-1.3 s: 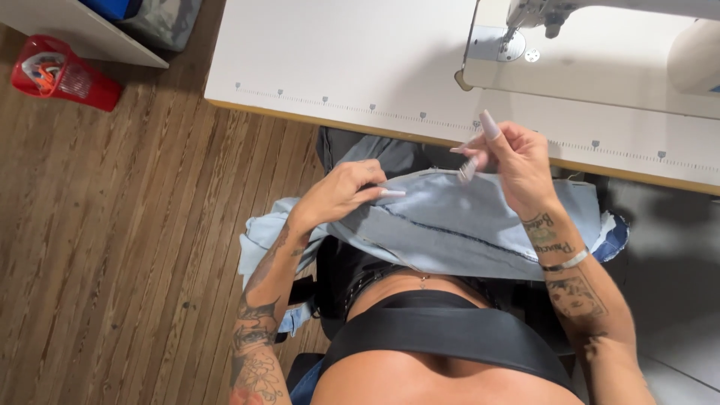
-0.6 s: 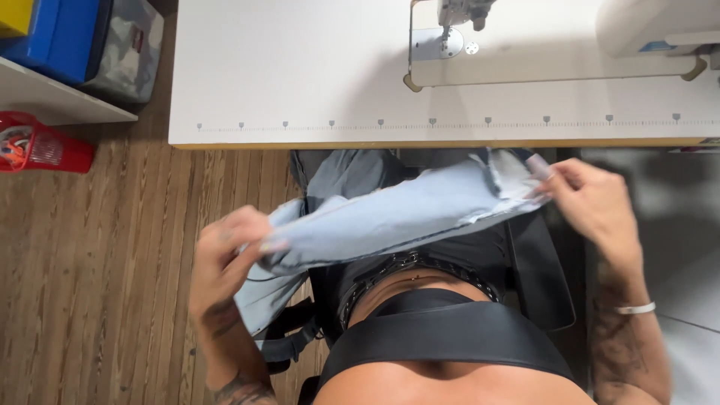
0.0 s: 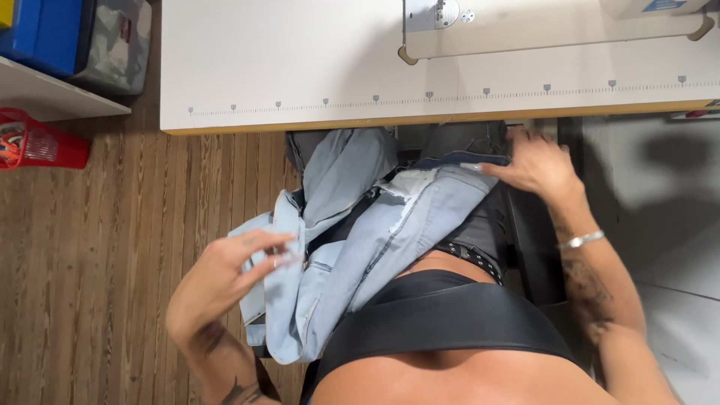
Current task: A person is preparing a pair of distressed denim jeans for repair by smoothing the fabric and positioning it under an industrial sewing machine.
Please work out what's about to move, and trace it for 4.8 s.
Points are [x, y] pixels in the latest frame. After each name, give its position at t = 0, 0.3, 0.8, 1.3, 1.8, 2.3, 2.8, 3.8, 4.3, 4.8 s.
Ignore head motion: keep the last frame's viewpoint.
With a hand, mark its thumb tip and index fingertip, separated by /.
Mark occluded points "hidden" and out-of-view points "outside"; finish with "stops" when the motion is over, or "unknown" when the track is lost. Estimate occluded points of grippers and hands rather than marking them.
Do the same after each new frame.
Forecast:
light blue denim jeans: [366, 231] [358, 231] [310, 206] [259, 234] [307, 191] [320, 190] [306, 187] [256, 156] [298, 143] [314, 178]
left hand: [284, 261]/[299, 240] [319, 203]/[336, 187] [294, 166]/[261, 133] [261, 109]/[229, 118] [260, 90]/[257, 96] [275, 75]/[290, 92] [276, 100]/[280, 134] [145, 127]/[130, 113] [201, 97]/[205, 33] [322, 93]/[316, 91]
right hand: [475, 168]/[507, 140] [478, 172]/[476, 162] [421, 20]/[441, 10] [265, 140]/[238, 68] [342, 81]/[346, 108] [347, 84]/[336, 109] [326, 113]/[345, 124] [399, 92]/[384, 23] outside [332, 96]/[352, 53]

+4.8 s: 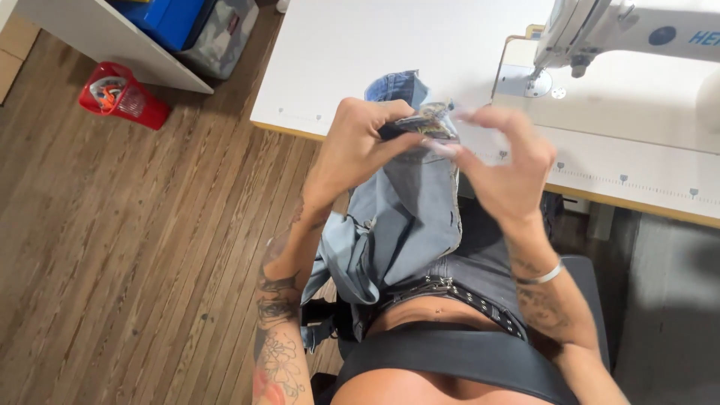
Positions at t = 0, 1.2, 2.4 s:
light blue denim jeans: [399, 208] [400, 196] [396, 173]
left hand: [434, 138]/[426, 134] [428, 102]/[404, 106] [404, 131]/[409, 121]
right hand: [438, 141]/[471, 111] [441, 153]/[477, 142] [532, 129]/[581, 104]

